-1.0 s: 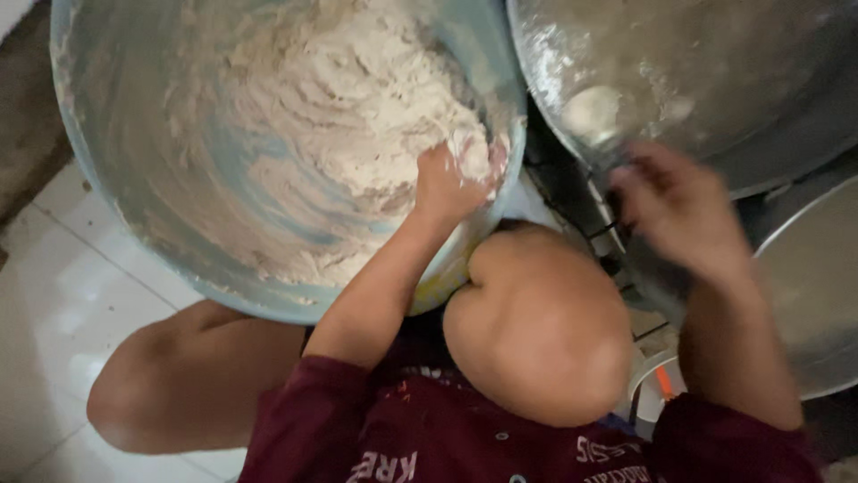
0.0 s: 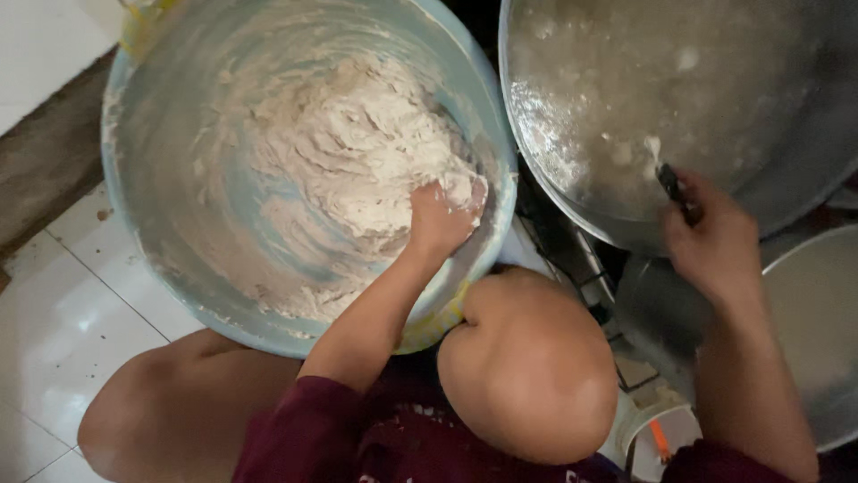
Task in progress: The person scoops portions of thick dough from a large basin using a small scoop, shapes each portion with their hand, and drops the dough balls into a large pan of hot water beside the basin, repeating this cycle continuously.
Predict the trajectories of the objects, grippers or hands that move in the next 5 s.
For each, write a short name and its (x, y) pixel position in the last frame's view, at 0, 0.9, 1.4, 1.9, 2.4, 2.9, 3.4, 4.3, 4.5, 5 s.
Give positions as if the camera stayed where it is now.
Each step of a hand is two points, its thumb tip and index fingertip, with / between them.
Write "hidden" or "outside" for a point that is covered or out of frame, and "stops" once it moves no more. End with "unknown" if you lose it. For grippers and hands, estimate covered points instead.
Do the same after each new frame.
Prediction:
small white scoop with black handle: (666, 177) (562, 127) (639, 28) (524, 182) (587, 112) (523, 182) (571, 127) (529, 175) (647, 91) (699, 89)
mass of thick pale dough: (369, 148) (386, 165) (386, 156) (376, 143) (380, 147) (375, 143) (376, 146) (375, 155) (384, 159) (397, 158)
small dough ball: hidden hidden hidden (483, 173) (564, 90) hidden hidden hidden hidden hidden
small dough ball: hidden hidden hidden hidden hidden (480, 175) (551, 99) hidden hidden hidden
left hand: (481, 184)/(472, 191) (338, 131)/(318, 123) (466, 187)/(459, 178) (499, 179)/(489, 173) (480, 161)/(459, 173) (499, 181)/(486, 174) (480, 172)/(451, 185) (439, 169)/(419, 152) (314, 113)/(293, 87) (350, 66)/(325, 56)
right hand: (661, 209)/(666, 176) (579, 153)/(567, 126) (640, 57)/(654, 22) (547, 214)/(541, 174) (598, 146)/(596, 106) (545, 209)/(537, 170) (580, 165)/(579, 125) (557, 200)/(548, 165) (647, 129)/(652, 91) (693, 117)/(701, 109)

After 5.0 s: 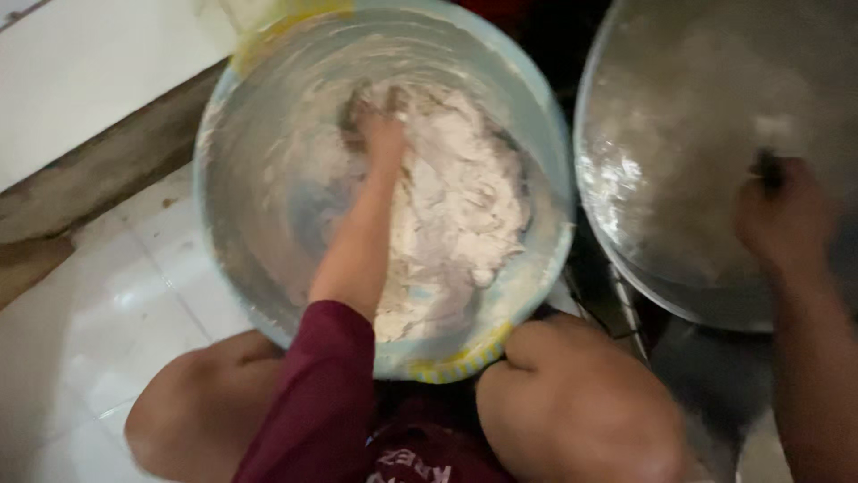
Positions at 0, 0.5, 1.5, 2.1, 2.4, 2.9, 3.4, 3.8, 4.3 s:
small white scoop with black handle: (767, 161) (737, 191) (579, 271) (671, 237) (590, 264) (631, 240) (754, 199) (587, 258) (597, 262)
mass of thick pale dough: (449, 188) (432, 195) (448, 181) (447, 181) (449, 183) (452, 188) (448, 184) stops
small dough ball: hidden hidden (545, 245) (627, 214) hidden hidden hidden hidden hidden
small dough ball: hidden hidden hidden hidden (531, 250) (614, 211) hidden hidden hidden
small dough ball: hidden hidden hidden hidden hidden hidden hidden (543, 236) (580, 232)
left hand: (420, 97)/(397, 85) (369, 242)/(362, 230) (550, 250)/(537, 241) (529, 231)/(513, 243) (551, 248)/(537, 246) (510, 203)/(471, 197) (540, 220)/(524, 228) (559, 245)/(550, 235) (523, 216)/(499, 219)
right hand: (758, 188)/(766, 180) (731, 225)/(752, 189) (598, 302)/(594, 263) (676, 270)/(683, 236) (603, 299)/(602, 257) (648, 268)/(640, 232) (739, 234)/(746, 210) (604, 293)/(600, 251) (620, 295)/(608, 253)

